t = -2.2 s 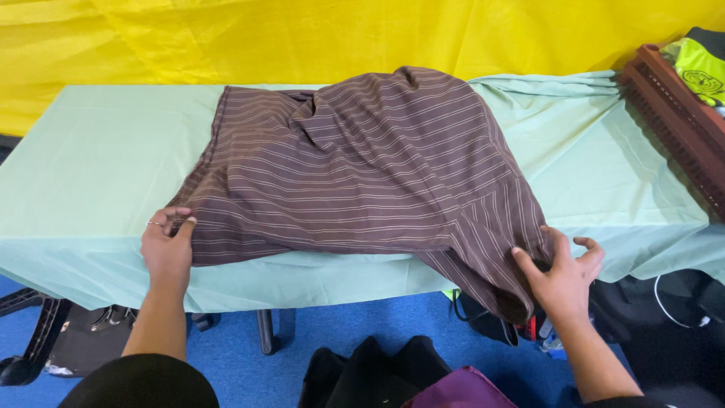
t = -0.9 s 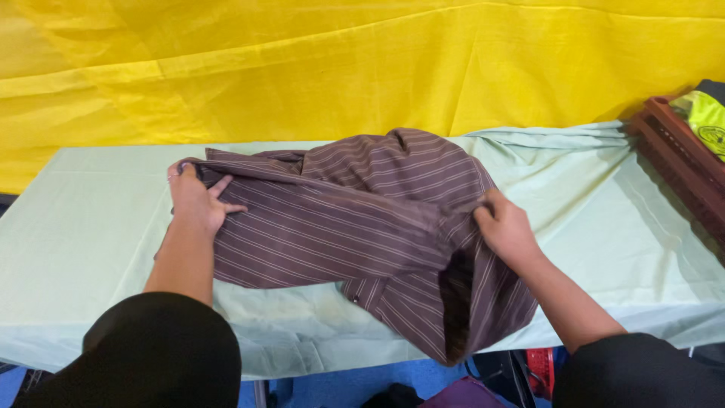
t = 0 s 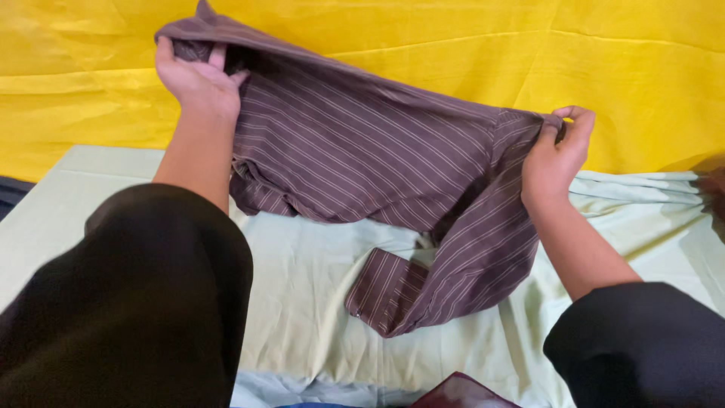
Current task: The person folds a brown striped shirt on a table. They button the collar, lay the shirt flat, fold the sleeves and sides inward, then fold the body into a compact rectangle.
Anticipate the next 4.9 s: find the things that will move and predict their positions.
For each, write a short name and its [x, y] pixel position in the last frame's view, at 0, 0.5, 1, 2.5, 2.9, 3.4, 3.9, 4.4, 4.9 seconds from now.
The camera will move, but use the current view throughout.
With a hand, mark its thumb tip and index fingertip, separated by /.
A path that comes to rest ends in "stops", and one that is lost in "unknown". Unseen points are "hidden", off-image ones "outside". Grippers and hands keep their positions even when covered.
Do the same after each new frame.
brown striped shirt: [368, 153] [363, 232] [333, 266] [347, 287] [358, 259] [368, 263] [355, 253] [365, 267] [366, 265]
left hand: [160, 42]/[184, 20] [115, 243]/[126, 238] [110, 337]/[122, 312] [456, 386]/[452, 355] outside [387, 352]/[388, 356] [244, 311]/[249, 316] [184, 258]/[179, 261] [199, 273]/[186, 271]
right hand: [553, 119]/[558, 115] [482, 349]/[467, 324] outside/[516, 375] outside [554, 376]/[559, 374] [535, 340]/[540, 329] [509, 293]/[510, 298] [545, 286]/[526, 289] [560, 285]/[561, 284]

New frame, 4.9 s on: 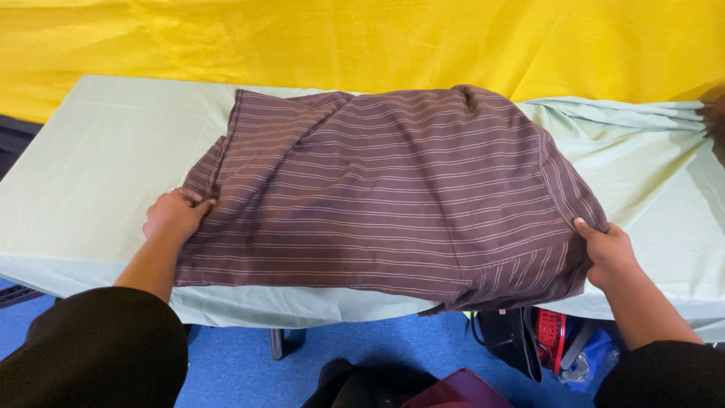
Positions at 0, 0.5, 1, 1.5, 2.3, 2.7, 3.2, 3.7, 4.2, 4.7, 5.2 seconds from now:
brown striped shirt: [385, 198] [393, 199] [383, 196] [377, 202] [372, 198] [385, 197] [394, 199] [391, 204] [399, 194] [412, 195] [377, 206]
left hand: [212, 205]/[197, 203] [176, 199]/[165, 199] [180, 257]/[182, 271] [132, 294]/[144, 280] [337, 236]/[322, 211] [341, 234]/[324, 208] [342, 227]/[337, 221] [385, 213]/[381, 215] [383, 210]/[378, 214] [381, 214]/[375, 218] [333, 152]/[329, 170]
right hand: [577, 219]/[576, 219] [613, 224]/[617, 235] [589, 271]/[589, 278] [586, 284]/[580, 289] [567, 234]/[575, 233] [573, 220]/[564, 223] [580, 210]/[583, 216] [553, 131]/[536, 142] [587, 108]/[562, 119] [683, 119]/[684, 123] [598, 133]/[578, 137]

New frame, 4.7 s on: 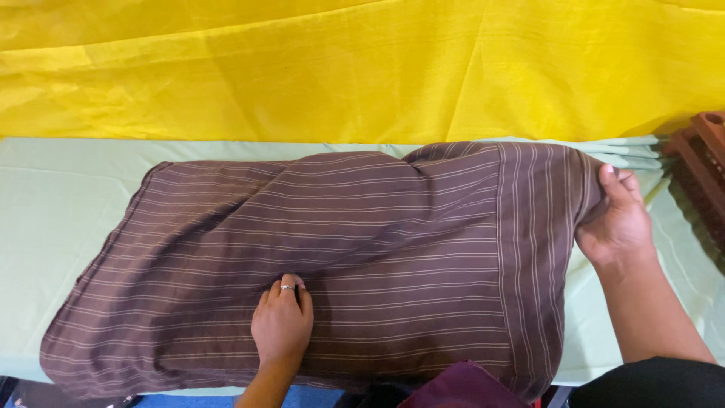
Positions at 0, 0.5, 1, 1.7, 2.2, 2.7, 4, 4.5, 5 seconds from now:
brown striped shirt: [328, 266] [313, 264] [315, 261] [312, 283] [315, 285] [314, 266] [307, 281] [330, 270] [324, 272]
left hand: [302, 285]/[297, 290] [239, 227]/[239, 243] [265, 176]/[263, 154] [175, 252]/[173, 248] [347, 190]/[346, 180] [364, 109]/[368, 96] [261, 189]/[257, 173] [200, 165]/[171, 147] [179, 160]/[174, 164]
right hand: [604, 170]/[606, 174] [530, 178]/[514, 180] [516, 157]/[506, 154] [544, 263]/[535, 254] [447, 173]/[456, 170] [428, 178]/[437, 134] [471, 134]/[481, 129] [450, 161]/[451, 147] [370, 182]/[373, 162]

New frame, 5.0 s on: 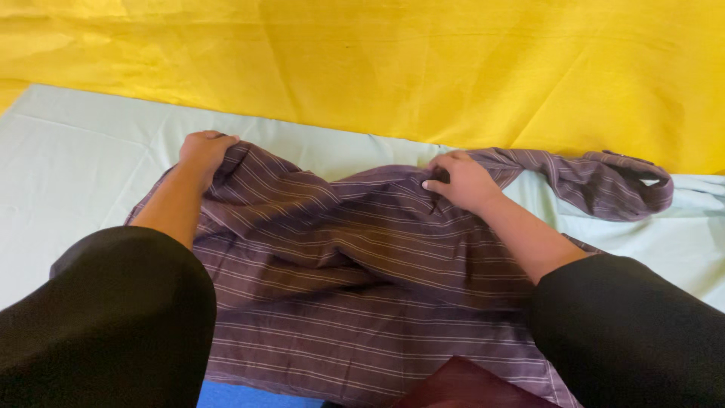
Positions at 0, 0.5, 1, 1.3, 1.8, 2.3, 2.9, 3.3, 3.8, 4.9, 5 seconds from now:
brown striped shirt: [368, 272] [360, 256] [346, 275] [353, 276] [362, 284] [356, 290] [351, 267] [340, 242] [347, 264] [343, 216] [349, 206]
left hand: [236, 139]/[231, 142] [173, 114]/[174, 119] [222, 198]/[220, 190] [141, 139]/[137, 140] [160, 230]/[163, 214] [200, 183]/[187, 183] [162, 165]/[154, 137] [73, 45]/[68, 43] outside outside outside
right hand: [430, 184]/[435, 164] [489, 151]/[485, 141] [456, 192]/[459, 179] [473, 187]/[475, 173] [476, 224]/[471, 206] [471, 227]/[472, 214] [485, 148]/[485, 144] [498, 132]/[501, 127] [496, 137]/[501, 133] [441, 142]/[467, 93] [438, 151]/[466, 94]

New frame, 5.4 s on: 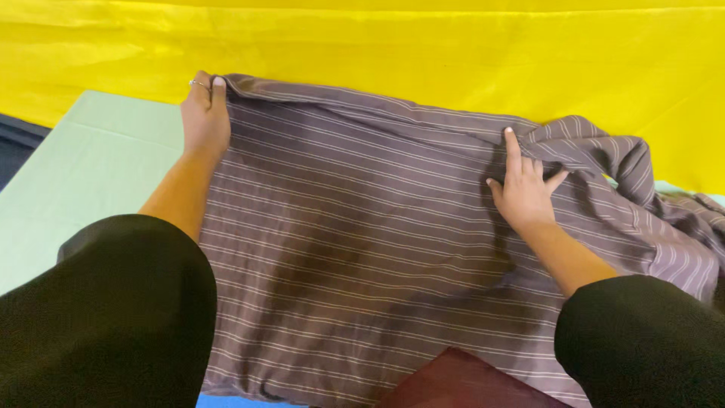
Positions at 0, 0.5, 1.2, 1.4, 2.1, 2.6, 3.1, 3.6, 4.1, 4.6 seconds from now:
brown striped shirt: [413, 238] [418, 250] [402, 252] [402, 256] [405, 263] [388, 266] [388, 261] [393, 259] [396, 255] [400, 257]
left hand: [218, 79]/[217, 84] [251, 135]/[245, 104] [196, 151]/[188, 156] [189, 174]/[181, 178] [188, 234]/[178, 230] [190, 229]/[173, 212] [238, 277]/[220, 254] [255, 320]/[246, 296] [228, 335]/[199, 347] [226, 335]/[221, 329]
right hand: [489, 185]/[514, 131] [502, 184]/[513, 138] [422, 228]/[425, 204] [423, 228]/[425, 204] [440, 291]/[448, 260] [483, 314]/[496, 276] [590, 363]/[607, 340] [640, 391]/[655, 398] outside/[582, 402] outside

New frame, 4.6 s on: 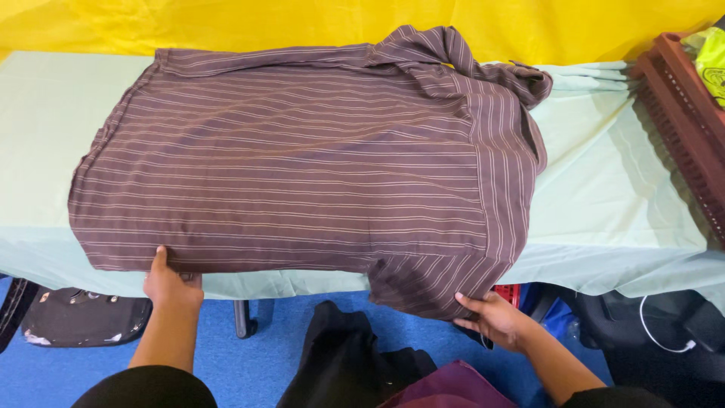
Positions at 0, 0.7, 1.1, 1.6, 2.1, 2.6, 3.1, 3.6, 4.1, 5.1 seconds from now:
brown striped shirt: [317, 164] [353, 143] [326, 135] [340, 140] [346, 141] [350, 148] [335, 142] [337, 144] [340, 140] [347, 146]
left hand: [162, 249]/[160, 250] [91, 150]/[73, 144] [143, 109]/[125, 109] [153, 180]/[140, 178] [94, 183]/[69, 186] [67, 206]/[54, 197] [155, 192]/[152, 189] [315, 212]/[316, 206] [439, 267]/[419, 227] [227, 93]/[208, 72]
right hand: [459, 294]/[452, 289] [537, 152]/[512, 156] [504, 106]/[489, 109] [525, 147]/[518, 148] [541, 209]/[556, 213] [583, 209]/[592, 211] [514, 204]/[519, 212] [467, 220]/[484, 230] [501, 159]/[472, 163] [435, 165]/[429, 156]

